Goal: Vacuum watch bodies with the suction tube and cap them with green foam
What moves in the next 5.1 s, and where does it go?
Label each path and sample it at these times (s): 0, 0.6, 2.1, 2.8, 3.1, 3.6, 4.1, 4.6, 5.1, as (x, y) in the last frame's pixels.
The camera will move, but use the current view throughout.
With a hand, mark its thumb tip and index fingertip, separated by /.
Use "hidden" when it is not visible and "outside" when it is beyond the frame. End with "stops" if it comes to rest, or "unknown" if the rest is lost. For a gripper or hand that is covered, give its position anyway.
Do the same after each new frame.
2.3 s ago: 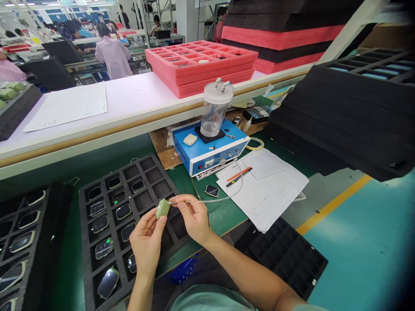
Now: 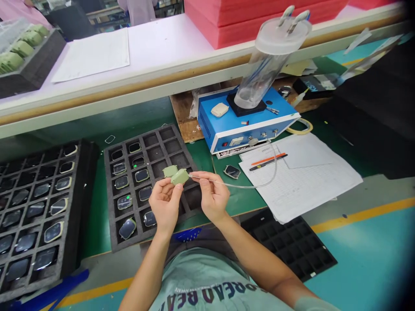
green-backed watch body: (180, 177) (180, 178) (180, 177) (178, 176) (178, 175) (178, 176) (179, 176) (149, 159) (162, 157)
left hand: (181, 184)/(173, 181) (183, 184)/(173, 181) (182, 185)/(174, 182) (181, 183)/(172, 179) (181, 183)/(171, 179) (181, 183)/(171, 179) (182, 183)/(172, 179) (149, 166)/(147, 157) (155, 183)/(153, 175)

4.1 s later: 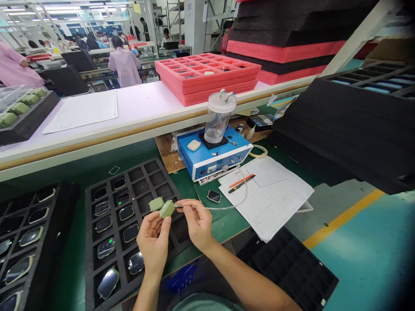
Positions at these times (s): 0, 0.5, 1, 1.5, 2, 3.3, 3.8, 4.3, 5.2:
green-backed watch body: (167, 209) (137, 196) (149, 191) stops
green-backed watch body: (136, 263) (136, 263) (136, 263) (141, 248) (169, 215) (169, 214) (168, 215) (168, 212) (167, 212)
left hand: (169, 217)/(160, 213) (137, 203)/(135, 194) (143, 220)/(141, 212) (143, 250)/(144, 239) (172, 220)/(165, 213) (174, 220)/(167, 213) (174, 221)/(167, 213) (172, 218)/(165, 210) (172, 218)/(165, 209)
right hand: (186, 207)/(179, 206) (186, 211)/(181, 211) (187, 213)/(183, 212) (187, 215)/(182, 213) (185, 217)/(178, 215) (184, 216)/(177, 215) (183, 216)/(178, 215) (182, 212)/(176, 212) (182, 212)/(175, 211)

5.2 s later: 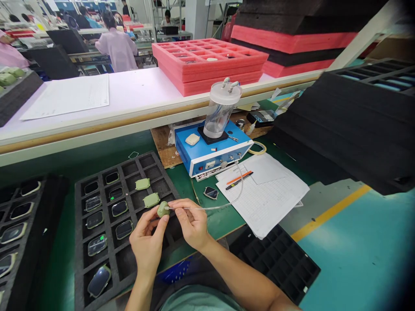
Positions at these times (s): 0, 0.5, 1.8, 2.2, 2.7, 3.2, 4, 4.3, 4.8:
green-backed watch body: (151, 200) (151, 200) (151, 200) (151, 200) (151, 200) (151, 200) (151, 200) (151, 204) (150, 212)
green-backed watch body: (163, 209) (163, 209) (163, 210) (163, 210) (163, 212) (170, 222) (180, 229) (177, 231) (177, 231)
thin charging cable: hidden hidden hidden hidden hidden (204, 258) (208, 238) (207, 230) (209, 251)
left hand: (167, 216)/(161, 206) (167, 216)/(161, 206) (168, 217)/(161, 208) (169, 217)/(161, 208) (166, 216)/(159, 208) (171, 224)/(169, 212) (180, 231)/(182, 223) (160, 208)/(160, 198) (154, 210)/(146, 207)
right hand: (178, 209)/(171, 209) (178, 210)/(171, 209) (178, 211)/(171, 209) (178, 210)/(172, 208) (180, 209)/(173, 203) (181, 220)/(174, 221) (196, 213)/(194, 217) (187, 200)/(186, 205) (166, 213)/(161, 214)

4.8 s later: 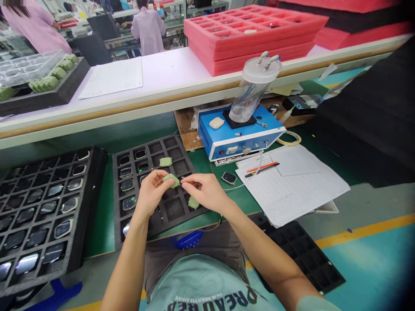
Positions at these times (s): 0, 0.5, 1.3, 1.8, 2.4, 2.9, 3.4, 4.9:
green-backed watch body: (171, 181) (171, 199) (150, 192) (166, 189) (173, 195) (177, 197) (166, 177) (170, 179)
clear suction tube: (245, 184) (245, 184) (245, 184) (245, 184) (245, 184) (245, 184) (237, 178) (236, 172)
thin charging cable: (220, 219) (220, 215) (219, 210) (214, 219) (215, 224) (215, 224) (218, 199) (218, 199)
left hand: (175, 179)/(168, 177) (178, 200)/(173, 194) (150, 190)/(148, 185) (165, 189)/(164, 182) (172, 194)/(170, 184) (177, 198)/(172, 186) (167, 179)/(161, 173) (172, 184)/(167, 177)
right hand: (185, 183)/(181, 183) (180, 197)/(176, 201) (197, 181)/(194, 182) (181, 184)/(181, 185) (178, 194)/(179, 195) (180, 194)/(186, 195) (225, 181)/(224, 187) (187, 178)/(184, 177)

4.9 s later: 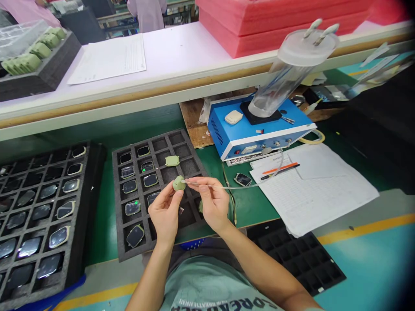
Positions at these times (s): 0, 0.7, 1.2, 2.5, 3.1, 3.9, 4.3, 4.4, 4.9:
green-backed watch body: (179, 183) (181, 184) (181, 184) (179, 181) (179, 182) (177, 188) (184, 191) (183, 191) (188, 190)
clear suction tube: (265, 181) (266, 183) (266, 183) (261, 182) (261, 182) (258, 188) stops
left hand: (182, 190)/(175, 180) (183, 190)/(176, 182) (183, 190)/(176, 181) (182, 188)/(173, 179) (183, 189)/(174, 180) (175, 191)/(173, 182) (183, 192)/(180, 182) (183, 192)/(180, 183) (191, 195)/(185, 184)
right hand: (202, 185)/(197, 183) (199, 184)/(195, 183) (200, 184)/(195, 183) (199, 181)/(194, 179) (199, 180)/(194, 179) (187, 190)/(181, 190) (192, 192)/(187, 192) (192, 192)/(187, 192) (196, 191)/(189, 192)

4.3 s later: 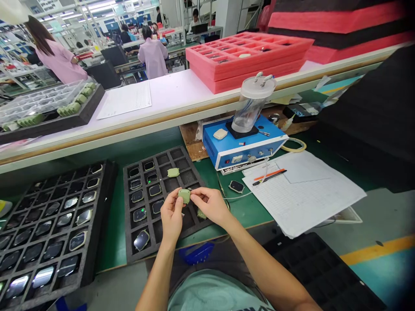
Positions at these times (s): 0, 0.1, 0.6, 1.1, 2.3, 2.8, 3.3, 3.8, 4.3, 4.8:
green-backed watch body: (184, 196) (184, 196) (187, 195) (184, 184) hidden (185, 185) stops
green-backed watch body: (173, 172) (173, 172) (173, 172) (173, 172) (168, 191) (155, 189) (169, 189) (177, 193) (185, 200) (178, 193)
thin charging cable: (228, 204) (228, 204) (229, 203) (230, 213) (217, 195) (217, 195) (225, 217) (221, 224) (224, 218) (225, 207)
left hand: (183, 195)/(181, 189) (183, 195)/(181, 189) (189, 197)/(185, 190) (183, 184)/(183, 179) (172, 192)/(169, 185) (155, 188)/(153, 184) (169, 192)/(163, 186) (178, 196)/(173, 189) (184, 202)/(182, 191) (177, 194)/(173, 186)
right hand: (191, 196)/(187, 197) (191, 196)/(187, 197) (195, 195)/(189, 197) (206, 178)/(204, 184) (176, 191)/(174, 196) (185, 171)/(185, 176) (198, 179)/(197, 181) (184, 191)/(184, 191) (188, 202)/(183, 197) (256, 187)/(262, 192)

